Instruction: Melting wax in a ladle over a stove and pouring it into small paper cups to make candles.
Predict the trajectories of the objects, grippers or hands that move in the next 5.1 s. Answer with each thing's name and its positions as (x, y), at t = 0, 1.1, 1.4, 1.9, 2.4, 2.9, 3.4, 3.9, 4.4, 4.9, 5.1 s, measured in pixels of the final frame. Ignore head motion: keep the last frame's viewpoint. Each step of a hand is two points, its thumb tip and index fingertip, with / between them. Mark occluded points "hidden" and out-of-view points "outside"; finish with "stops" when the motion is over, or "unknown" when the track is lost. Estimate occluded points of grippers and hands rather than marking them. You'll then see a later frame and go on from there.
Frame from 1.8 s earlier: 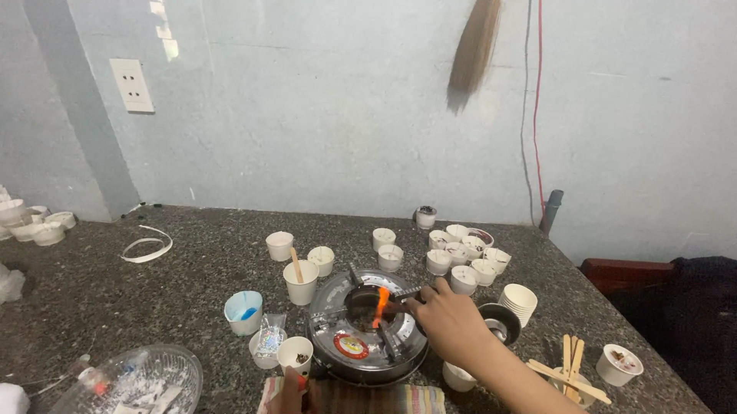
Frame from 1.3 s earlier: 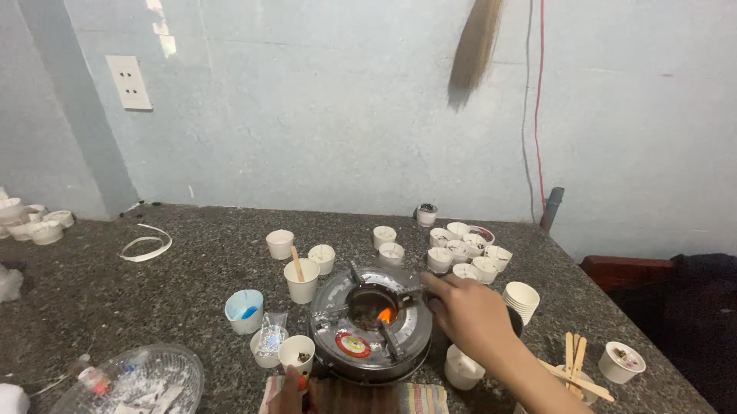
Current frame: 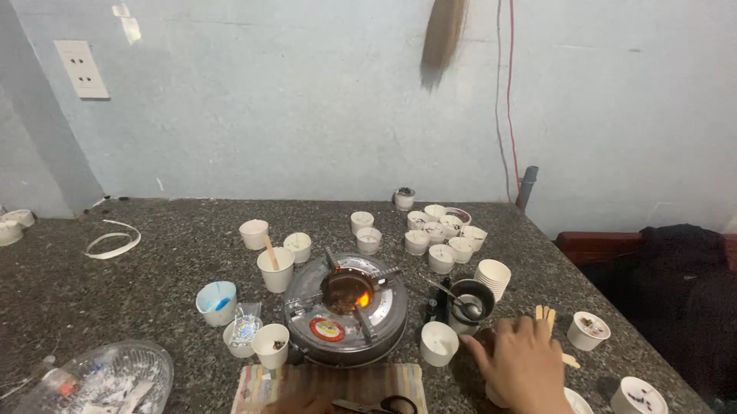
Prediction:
small metal ladle with wooden handle: (470, 305) (376, 268) (360, 271) (360, 271) (353, 276) stops
metal spoon: (450, 294) (339, 268) (339, 275) (345, 281) (338, 275) (334, 277) (328, 281) (341, 281) (333, 282) stops
left hand: (329, 398)/(321, 399) (339, 273)/(316, 259) (319, 256)/(333, 257) (341, 273)/(343, 280) (333, 272)/(337, 280) (322, 268)/(331, 275) (310, 267)/(324, 274) (342, 282)/(342, 289) (313, 272)/(330, 279) (298, 266)/(319, 277) (300, 267)/(321, 279)
right hand: (464, 339)/(504, 333) (402, 297)/(398, 312) (384, 303)/(390, 318) (383, 315)/(388, 313) (381, 321)/(385, 314) (378, 325)/(381, 309) (378, 326)/(377, 309) (380, 323)/(377, 305) (379, 323)/(377, 308) (383, 323)/(380, 310) (383, 323)/(384, 310)

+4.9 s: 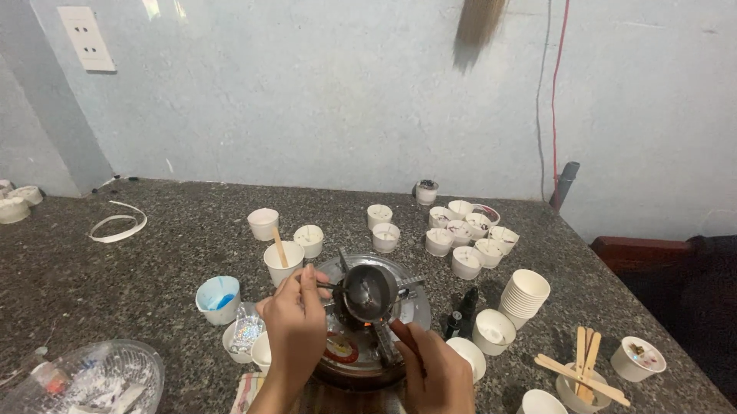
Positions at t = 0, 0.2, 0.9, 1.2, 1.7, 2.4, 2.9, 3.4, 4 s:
small metal ladle with wooden handle: (371, 294) (370, 294) (367, 295) (367, 298) (373, 291) (382, 285) (375, 286) (380, 287) (389, 281)
metal spoon: (339, 286) (337, 287) (355, 296) (339, 292) (356, 296) (365, 297) (374, 293) (379, 300) (379, 301)
left hand: (305, 272)/(329, 284) (307, 273)/(331, 287) (337, 292)/(350, 304) (310, 278)/(331, 292) (327, 282)/(348, 293) (348, 295)/(362, 306) (377, 307)/(378, 312) (373, 308)/(375, 324) (374, 311)/(374, 317)
right hand: (400, 344)/(398, 327) (400, 344)/(403, 328) (396, 344)/(393, 323) (396, 345)/(391, 329) (403, 340)/(398, 325) (414, 333)/(408, 315) (405, 339)/(400, 322) (408, 338)/(407, 322) (419, 334)/(421, 315)

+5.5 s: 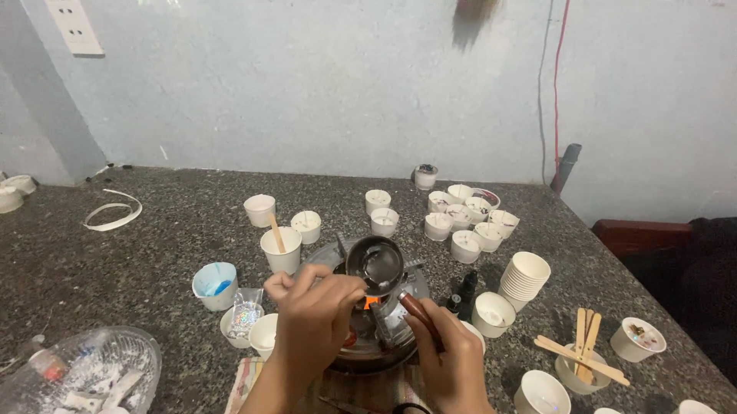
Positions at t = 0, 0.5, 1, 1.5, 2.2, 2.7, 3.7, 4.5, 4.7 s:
left hand: (351, 287)/(358, 301) (358, 284)/(359, 293) (338, 277)/(356, 287) (353, 291)/(364, 298) (337, 276)/(354, 287) (342, 279)/(364, 291) (329, 267)/(350, 287) (338, 277)/(352, 287) (342, 279)/(361, 291)
right hand: (410, 319)/(405, 299) (411, 318)/(405, 297) (416, 317)/(419, 304) (411, 317)/(408, 299) (414, 318)/(412, 299) (414, 316)/(405, 296) (408, 318)/(406, 298) (417, 315)/(416, 296) (417, 315)/(417, 296)

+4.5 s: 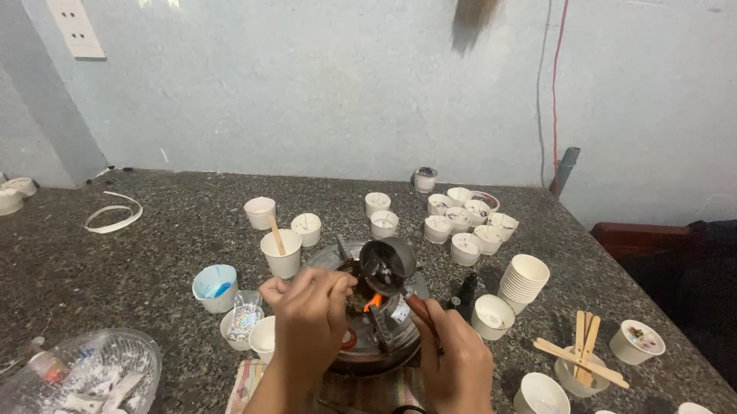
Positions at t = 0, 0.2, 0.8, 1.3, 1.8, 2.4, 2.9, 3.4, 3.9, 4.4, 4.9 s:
small metal ladle with wooden handle: (387, 268) (388, 268) (380, 270) (377, 277) (385, 275) (384, 270) (389, 269) (387, 269) (402, 270) (392, 276) (393, 282)
left hand: (339, 279)/(353, 289) (342, 281)/(361, 294) (355, 284)/(353, 292) (339, 280)/(346, 293) (347, 283)/(359, 294) (348, 285)/(359, 291) (344, 284)/(358, 289) (338, 281)/(353, 283) (343, 285)/(358, 288) (352, 291)/(362, 302) (367, 300)/(365, 304)
right hand: (417, 318)/(416, 298) (417, 317)/(417, 299) (412, 320)/(407, 299) (411, 321)/(405, 304) (412, 321)/(411, 304) (414, 316)/(420, 299) (419, 316)/(426, 300) (420, 316)/(426, 299) (445, 287)/(448, 278) (420, 276)/(424, 278) (424, 279)/(434, 276)

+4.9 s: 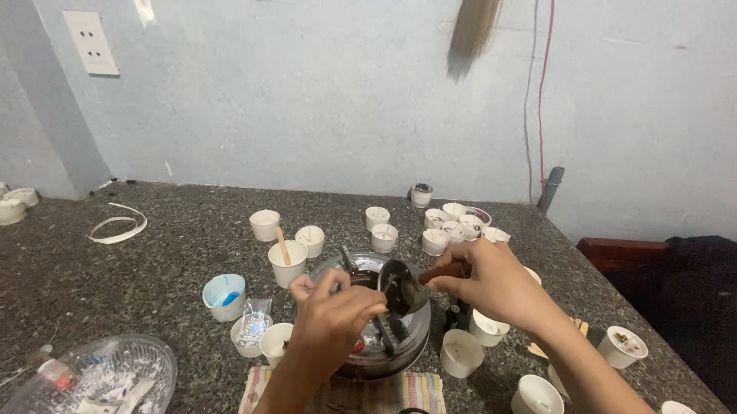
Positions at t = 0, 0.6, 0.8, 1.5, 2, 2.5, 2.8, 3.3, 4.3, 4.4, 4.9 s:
small metal ladle with wooden handle: (403, 287) (388, 268) (385, 265) (388, 282) (386, 283) (385, 284) (369, 287) (358, 293) (362, 291) (364, 291) (387, 276)
metal spoon: (387, 289) (373, 275) (374, 275) (376, 278) (372, 278) (366, 276) (342, 279) (338, 277) (356, 277) (361, 279) (368, 282)
left hand: (383, 302)/(379, 306) (368, 290)/(368, 289) (360, 292)/(370, 300) (361, 286)/(366, 297) (365, 290)/(367, 298) (347, 282)/(356, 294) (311, 270)/(332, 272) (309, 270)/(332, 271) (332, 275)/(349, 284) (343, 281)/(355, 295) (356, 290)/(362, 296)
right hand: (432, 284)/(441, 282) (428, 294)/(428, 284) (425, 300)/(426, 293) (433, 307)/(431, 301) (432, 310)/(430, 304) (429, 311)/(426, 304) (405, 327)/(406, 318) (393, 335)/(395, 321) (398, 330)/(395, 321) (398, 331)/(396, 322) (427, 315)/(424, 309)

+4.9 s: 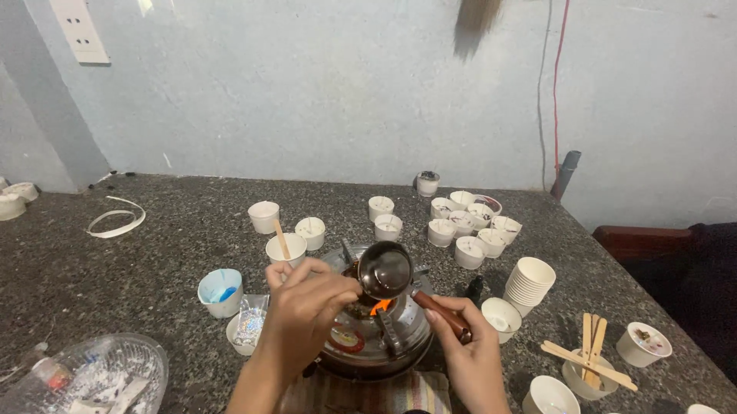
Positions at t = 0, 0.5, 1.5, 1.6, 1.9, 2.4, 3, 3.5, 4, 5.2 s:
small metal ladle with wooden handle: (387, 271) (384, 271) (390, 267) (394, 266) (400, 265) (397, 264) (375, 278) (375, 279) (390, 268) (393, 288)
metal spoon: (364, 281) (360, 278) (364, 269) (366, 268) (372, 268) (376, 274) (362, 280) (355, 278) (359, 275) (362, 289)
left hand: (350, 290)/(359, 295) (333, 274)/(354, 282) (341, 273)/(356, 282) (339, 273)/(355, 279) (343, 275)/(359, 284) (350, 281)/(368, 283) (342, 278)/(354, 289) (328, 267)/(349, 274) (336, 268)/(347, 272) (346, 281)/(359, 281)
right hand: (431, 313)/(427, 307) (420, 324)/(423, 309) (420, 322)/(425, 309) (429, 318)/(430, 302) (436, 312)/(434, 300) (432, 314)/(431, 300) (416, 322)/(414, 310) (414, 325)/(412, 313) (440, 310)/(435, 302) (443, 323)/(433, 324)

